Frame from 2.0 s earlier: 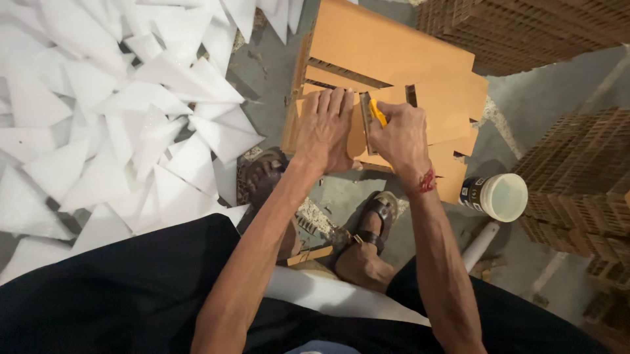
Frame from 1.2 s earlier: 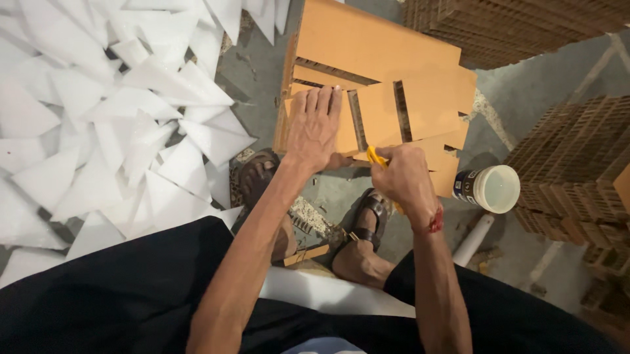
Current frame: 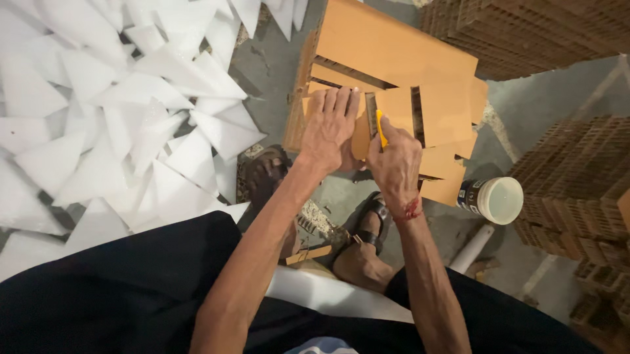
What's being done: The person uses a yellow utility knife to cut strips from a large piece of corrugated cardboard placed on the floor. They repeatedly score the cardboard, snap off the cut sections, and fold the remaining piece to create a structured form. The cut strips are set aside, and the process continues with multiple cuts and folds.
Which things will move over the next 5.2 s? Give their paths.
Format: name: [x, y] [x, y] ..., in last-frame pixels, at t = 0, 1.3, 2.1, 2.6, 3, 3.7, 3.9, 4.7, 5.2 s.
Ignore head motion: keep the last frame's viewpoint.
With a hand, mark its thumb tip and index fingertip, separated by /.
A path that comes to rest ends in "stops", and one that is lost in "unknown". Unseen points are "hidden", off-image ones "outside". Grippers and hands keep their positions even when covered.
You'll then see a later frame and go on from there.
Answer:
yellow utility knife: [382, 130] [383, 166] [385, 118] [383, 118] [387, 147] [395, 182] [402, 157] [387, 169] [415, 139]
left hand: [332, 140]/[352, 84] [351, 139]/[349, 86] [359, 170]/[351, 89] [362, 165]/[351, 87] [344, 115]/[354, 83] [360, 163]/[351, 91] [353, 141]/[355, 86] [345, 139]/[354, 86] [352, 137]/[329, 85]
right hand: [378, 135]/[384, 115] [379, 170]/[380, 151] [379, 120]/[385, 101] [383, 121]/[382, 104] [387, 151]/[384, 134] [394, 183]/[391, 165] [396, 161]/[404, 142] [386, 172]/[385, 155] [387, 144]/[407, 147]

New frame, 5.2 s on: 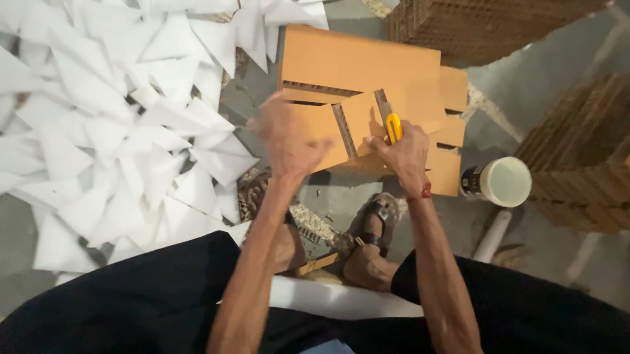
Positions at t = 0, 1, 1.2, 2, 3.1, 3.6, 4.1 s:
yellow utility knife: [395, 129] [390, 140] [390, 139] [441, 169] [424, 141] [428, 147] [459, 199]
cardboard strip with two grooves: [365, 124] [374, 130] [377, 127] [373, 137] [380, 136] [381, 137] [472, 112]
left hand: [331, 139]/[298, 98] [345, 127]/[325, 95] [355, 123]/[349, 90] [357, 130]/[356, 99] [365, 102]/[359, 81] [373, 112]/[359, 89] [477, 36]/[455, 17]
right hand: [369, 139]/[390, 138] [369, 149]/[386, 146] [369, 150]/[383, 150] [422, 168]/[430, 177] [414, 143]/[439, 119] [419, 146]/[439, 127] [473, 180]/[466, 182]

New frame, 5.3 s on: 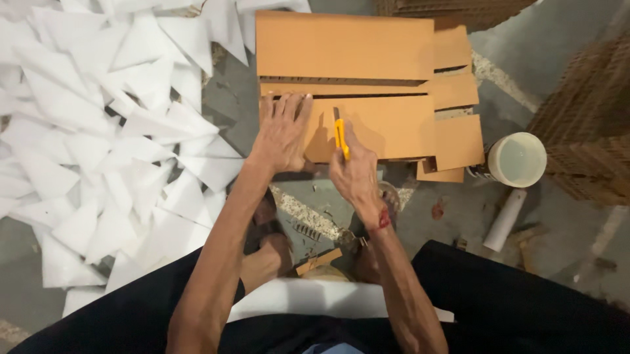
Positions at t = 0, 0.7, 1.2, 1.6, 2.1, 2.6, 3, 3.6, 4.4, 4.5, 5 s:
yellow utility knife: [342, 138] [330, 128] [332, 124] [336, 171] [333, 191] [349, 144] [340, 137] stops
left hand: [309, 162]/[306, 96] [295, 146]/[309, 97] [311, 156]/[312, 97] [311, 154]/[312, 97] [318, 170]/[323, 107] [311, 167]/[325, 119] stops
right hand: [340, 146]/[347, 118] [328, 133]/[331, 110] [332, 130]/[330, 112] [337, 178]/[335, 155] [330, 199]/[337, 174] [346, 149]/[355, 125] [337, 141]/[343, 118] stops

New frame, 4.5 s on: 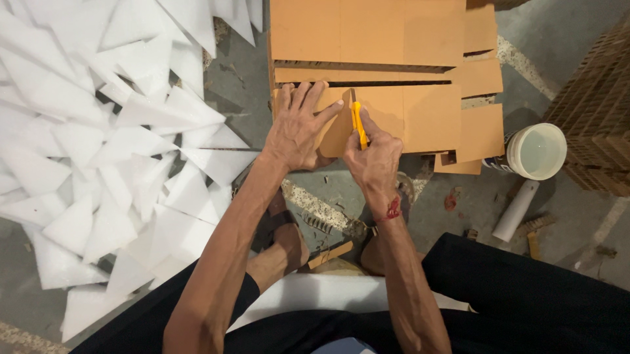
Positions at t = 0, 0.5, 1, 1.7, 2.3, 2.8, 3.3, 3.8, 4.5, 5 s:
yellow utility knife: [359, 126] [358, 125] [358, 110] [356, 121] [359, 141] [358, 157] [357, 173] [356, 183] [357, 120] [354, 104]
left hand: [324, 159]/[340, 103] [323, 158]/[340, 104] [327, 151]/[341, 102] [312, 130]/[332, 93] [313, 151]/[332, 96] [321, 159]/[331, 96] [323, 158]/[332, 95] [328, 158]/[332, 96] [324, 153]/[336, 107] [326, 141]/[337, 101]
right hand: [357, 131]/[364, 105] [356, 130]/[364, 105] [357, 115]/[358, 101] [354, 127]/[356, 103] [356, 145]/[360, 124] [355, 164]/[359, 141] [356, 179]/[359, 154] [352, 190]/[358, 167] [354, 124]/[360, 100] [353, 111]/[354, 100]

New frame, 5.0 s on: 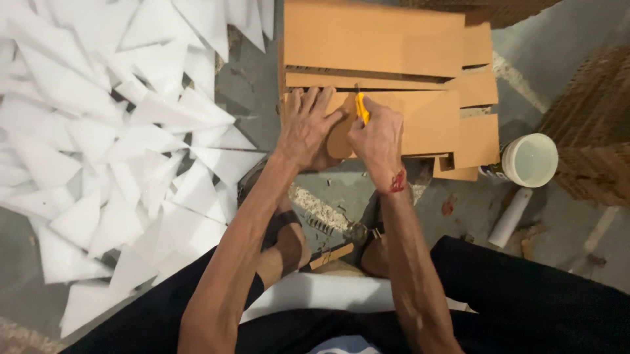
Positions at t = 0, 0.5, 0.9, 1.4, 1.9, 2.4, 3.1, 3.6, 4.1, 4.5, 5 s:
yellow utility knife: [362, 109] [367, 140] [361, 192] [413, 196] [434, 195] [422, 196] [465, 210] [510, 197] [450, 166] [464, 205] [467, 221]
long honeycomb cardboard strip: [375, 124] [375, 121] [379, 118] [415, 139] [434, 142] [399, 161] [422, 192] [430, 194] [418, 179] [480, 169] [528, 200]
narrow honeycomb cardboard offcut: hidden hidden hidden hidden hidden [347, 150] [381, 142] [458, 164] [382, 175] [325, 184] [325, 184]
left hand: [334, 145]/[346, 106] [334, 150]/[345, 109] [340, 162]/[348, 104] [367, 190]/[372, 120] [380, 173]/[368, 148] [409, 178]/[377, 168] [420, 231]/[422, 198] [430, 222]/[428, 199] [390, 262]/[411, 227] [370, 196]/[377, 160] [391, 206]/[396, 151]
right hand: [361, 116]/[362, 106] [366, 148]/[365, 128] [356, 201]/[365, 182] [423, 167]/[420, 169] [446, 169]/[436, 163] [428, 165]/[418, 170] [439, 190]/[452, 184] [539, 168]/[512, 168] [478, 160]/[438, 138] [469, 188]/[474, 178] [524, 210]/[514, 201]

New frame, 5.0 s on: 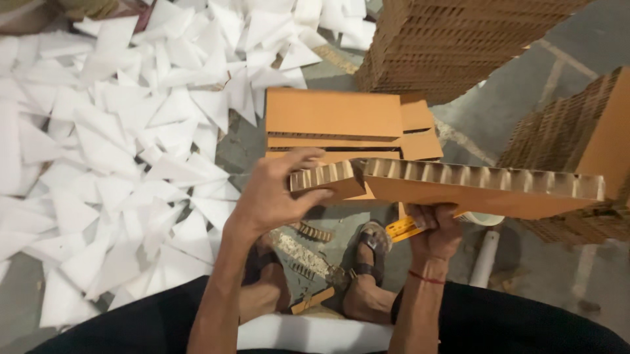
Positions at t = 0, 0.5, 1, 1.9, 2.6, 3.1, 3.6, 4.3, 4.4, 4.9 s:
yellow utility knife: [413, 225] [403, 234] [372, 239] [336, 223] [351, 216] [326, 164] stops
long honeycomb cardboard strip: [438, 187] [442, 196] [396, 183] [326, 161] [320, 159] [314, 152] [321, 153] [328, 154] stops
left hand: [328, 194]/[322, 150] [340, 182]/[336, 167] [322, 174]/[302, 144] [293, 156]/[272, 110] [279, 135]/[267, 115] [274, 127]/[281, 127] [277, 133]/[283, 129] [277, 134]/[286, 132] stops
right hand: [454, 208]/[446, 202] [439, 222]/[429, 217] [390, 208]/[391, 201] [332, 215]/[331, 211] [343, 221]/[362, 199] [322, 170]/[330, 155] stops

